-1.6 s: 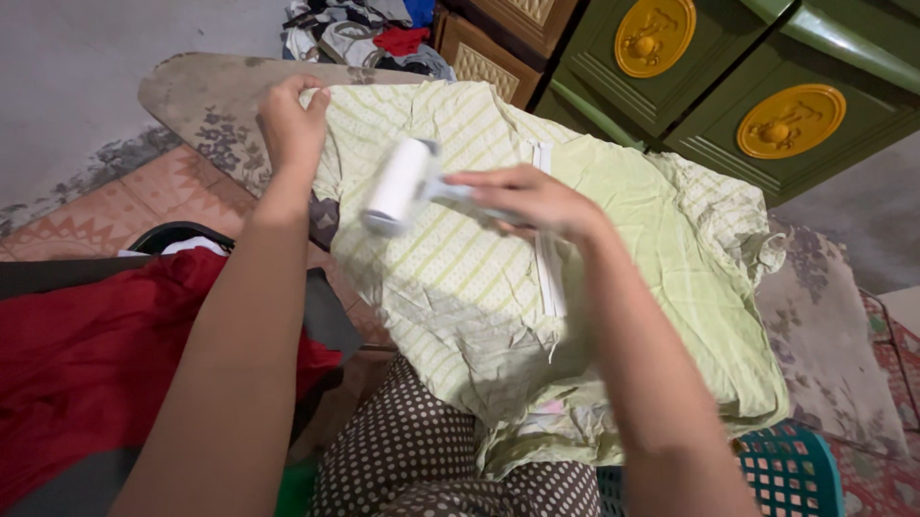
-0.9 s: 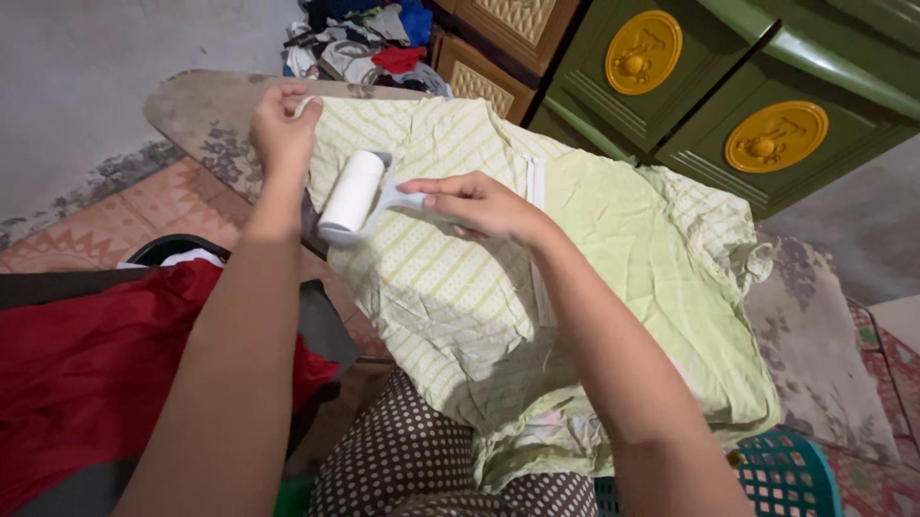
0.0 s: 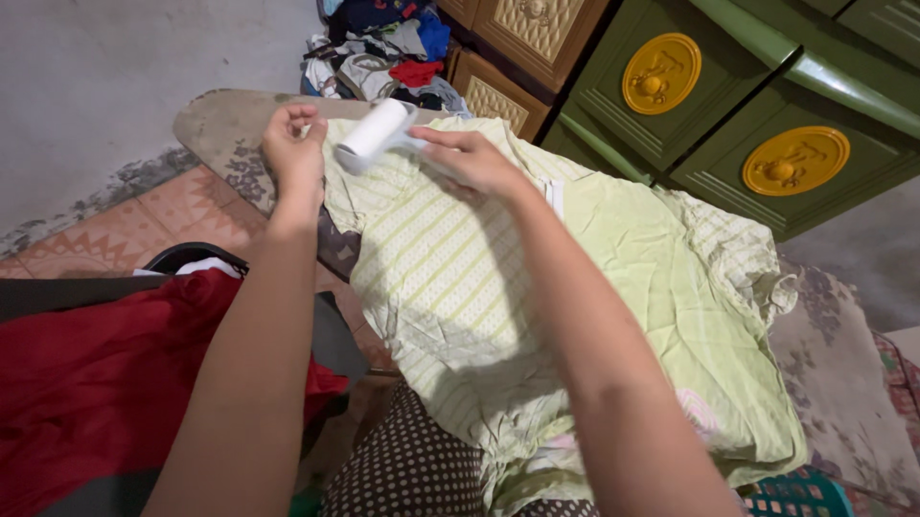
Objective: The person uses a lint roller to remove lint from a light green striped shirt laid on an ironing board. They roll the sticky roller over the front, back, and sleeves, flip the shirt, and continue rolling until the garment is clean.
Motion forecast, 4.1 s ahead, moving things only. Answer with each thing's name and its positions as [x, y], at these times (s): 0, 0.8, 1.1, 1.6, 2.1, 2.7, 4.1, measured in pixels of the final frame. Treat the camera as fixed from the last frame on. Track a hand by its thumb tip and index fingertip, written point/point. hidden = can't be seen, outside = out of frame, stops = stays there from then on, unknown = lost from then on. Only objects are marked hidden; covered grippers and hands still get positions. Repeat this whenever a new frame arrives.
white lint roller with grey handle: [388, 139] [589, 218] [686, 306] [673, 267] [769, 306] [772, 307] [894, 370]
light green striped shirt: [539, 302] [547, 310] [547, 310] [547, 310] [547, 310] [547, 310] [597, 266]
left hand: [325, 124]/[312, 111] [549, 243]/[531, 200] [563, 277]/[529, 220] [576, 296]/[556, 233] [573, 298]/[553, 234] [570, 292]/[547, 232] [529, 110]/[505, 72]
right hand: [425, 151]/[409, 136] [647, 248]/[631, 231] [775, 341]/[748, 319] [727, 311]/[717, 288] [841, 357]/[822, 332] [840, 359]/[832, 334] [791, 210]/[827, 177]

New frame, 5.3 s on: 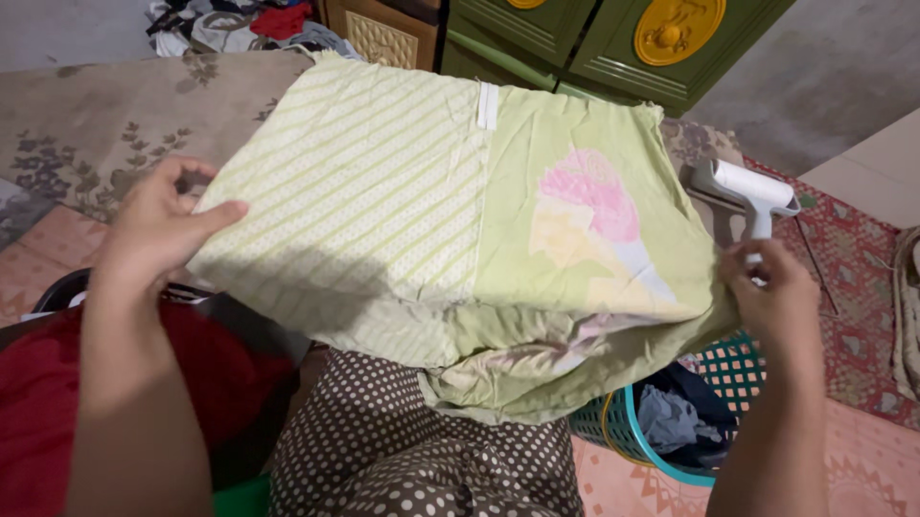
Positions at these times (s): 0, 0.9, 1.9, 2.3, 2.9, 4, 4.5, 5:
white lint roller with grey handle: [753, 201] [661, 261] [655, 240] [596, 114] [564, 142] [503, 115] [440, 197] [402, 119]
left hand: [242, 210]/[220, 184] [506, 218]/[493, 172] [503, 217]/[489, 171] [503, 216]/[485, 168] [455, 203]/[439, 162] [451, 216]/[430, 172] [315, 166]/[279, 129] [316, 168]/[279, 131]
right hand: [717, 265]/[729, 253] [708, 301]/[723, 265] [683, 288]/[701, 254] [600, 144]/[617, 117] [572, 172]/[588, 142] [513, 154]/[525, 126] [477, 246]/[481, 204] [430, 160]/[431, 129]

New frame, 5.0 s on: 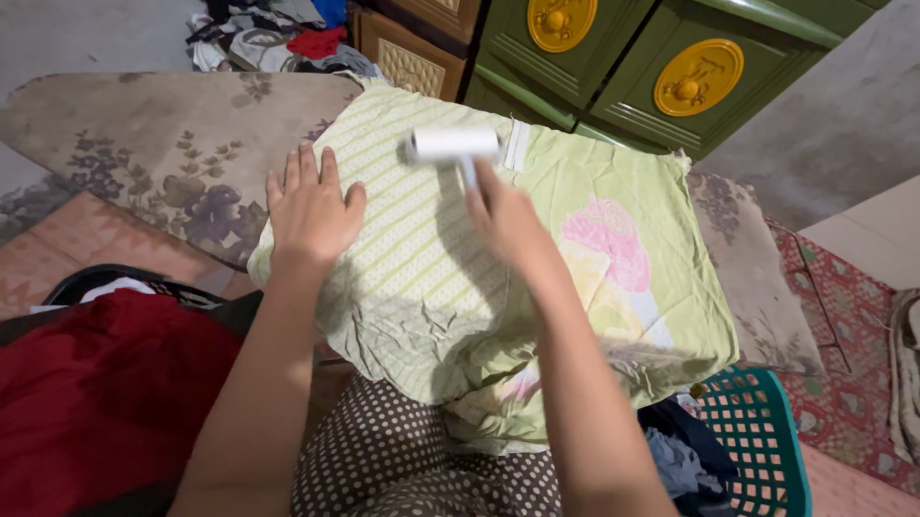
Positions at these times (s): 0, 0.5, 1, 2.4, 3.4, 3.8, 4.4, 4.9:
white lint roller with grey handle: [457, 152] [413, 138] [463, 220] [395, 219] [783, 234] stops
light green striped shirt: [496, 261] [496, 261] [501, 269] [503, 264] [499, 264] [512, 192] [508, 239] [504, 256]
left hand: [356, 187]/[324, 149] [338, 185]/[308, 144] [321, 192]/[298, 183] [323, 174]/[314, 158] [314, 146]/[318, 154] outside [363, 200]/[374, 191] [250, 200]/[239, 180]
right hand: [472, 190]/[474, 161] [444, 159]/[442, 129] [535, 238]/[521, 226] [453, 214]/[432, 206] [686, 277]/[701, 268] [735, 82]/[757, 58] [677, 265]/[674, 264] [742, 309]/[750, 298]

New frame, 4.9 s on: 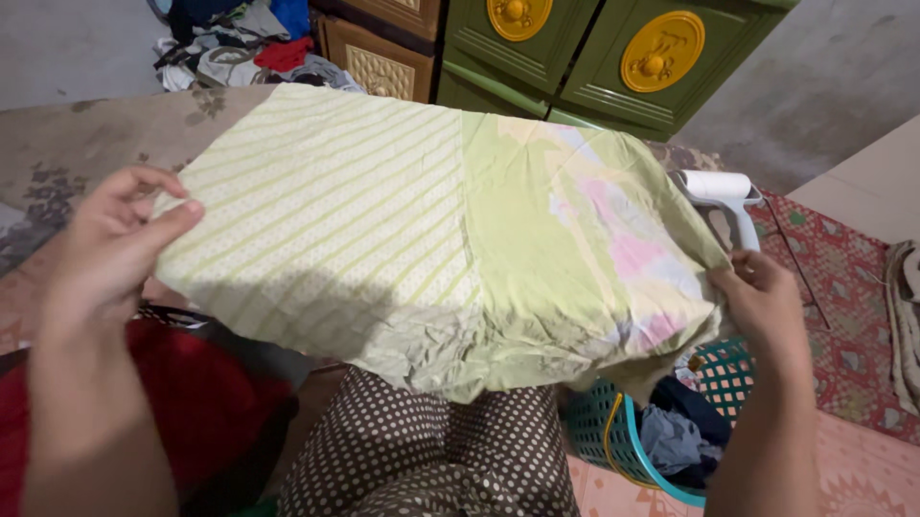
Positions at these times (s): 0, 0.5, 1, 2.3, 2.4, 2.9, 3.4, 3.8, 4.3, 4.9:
white lint roller with grey handle: [723, 198] [723, 198] [737, 196] [704, 315] [688, 292] [588, 129] [608, 236] [537, 122] [534, 187] [517, 242]
left hand: [202, 211]/[189, 192] [234, 245]/[232, 224] [414, 210]/[406, 166] [587, 300]/[542, 208] [587, 302]/[540, 208] [572, 302]/[527, 224] [466, 231]/[445, 188] [464, 230]/[440, 186] [453, 232]/[426, 179] [398, 212]/[376, 169]
right hand: [709, 272]/[718, 261] [717, 287]/[725, 285] [749, 237]/[770, 225] [714, 416]/[738, 372] [706, 391]/[728, 353] [580, 158]/[601, 125] [611, 298]/[626, 253] [540, 160]/[557, 123] [563, 257]/[573, 212] [558, 312]/[571, 261]

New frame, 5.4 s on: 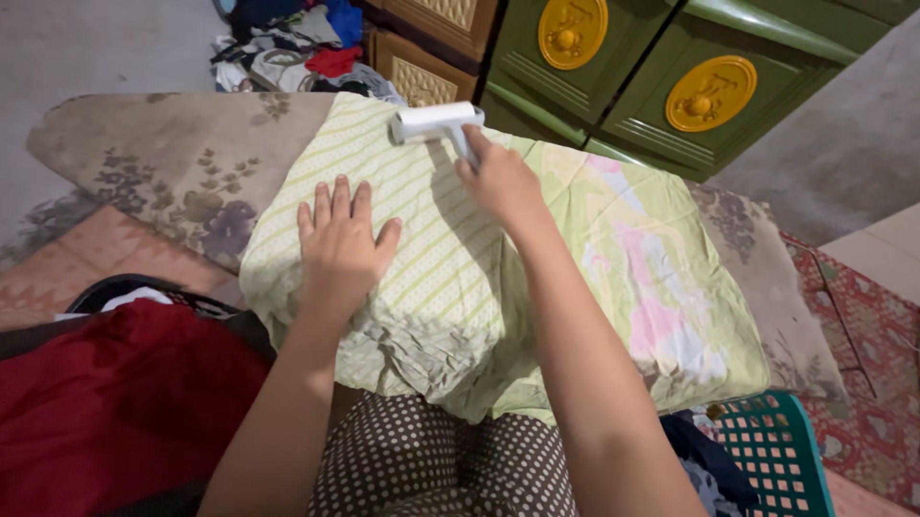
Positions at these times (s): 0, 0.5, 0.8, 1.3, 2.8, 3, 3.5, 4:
white lint roller with grey handle: [443, 129] [508, 238] [391, 134] [491, 207] [355, 240] [529, 262] [794, 255] hidden
left hand: [396, 223]/[361, 181] [321, 198]/[309, 189] [277, 206]/[268, 205] [266, 199]/[259, 210] [258, 208]/[240, 212] [269, 206]/[245, 211] [327, 230]/[308, 211] [320, 97]/[327, 97]
right hand: [462, 166]/[469, 126] [557, 288]/[553, 242] [429, 171]/[423, 125] [560, 246]/[545, 203] [448, 256]/[425, 228] [609, 277]/[584, 250] [810, 303]/[830, 300] [723, 221]/[744, 215]

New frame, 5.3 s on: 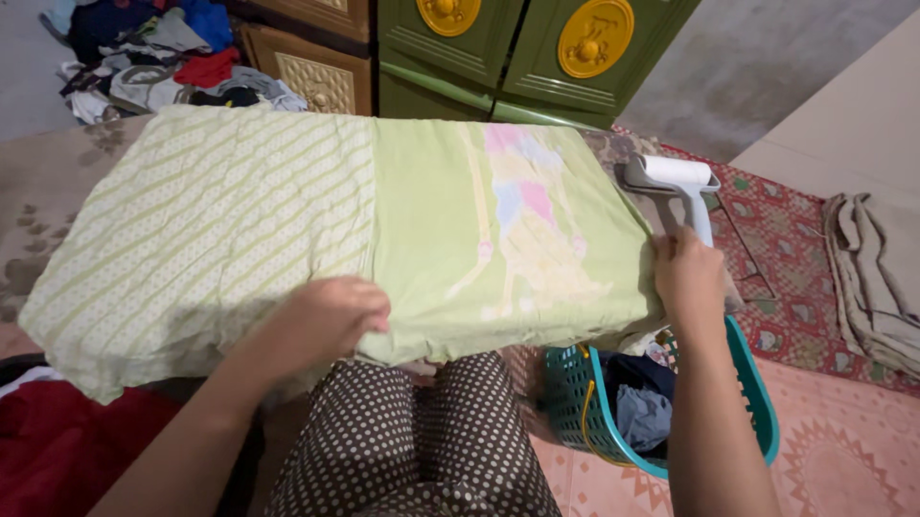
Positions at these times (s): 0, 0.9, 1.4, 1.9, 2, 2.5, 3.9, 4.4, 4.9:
white lint roller with grey handle: [678, 187] [606, 242] [539, 128] [596, 237] [561, 181] [549, 229] [383, 137] [415, 264] [259, 126]
light green striped shirt: [367, 241] [359, 246] [359, 246] [359, 246] [359, 246] [359, 246] [359, 246] [353, 245] [353, 255]
left hand: [389, 325]/[370, 322] [508, 294]/[468, 222] [508, 293]/[468, 220] [509, 294]/[456, 218] [509, 296]/[446, 217] [497, 294]/[439, 219] [408, 340]/[345, 262] [353, 340]/[352, 323] [347, 348]/[338, 334]
right hand: [659, 234]/[670, 241] [653, 301]/[666, 264] [563, 174]/[576, 136] [636, 303]/[649, 259] [591, 235]/[602, 196] [574, 293]/[589, 246] [398, 182]/[406, 141] [454, 322]/[446, 261] [299, 171]/[287, 123]

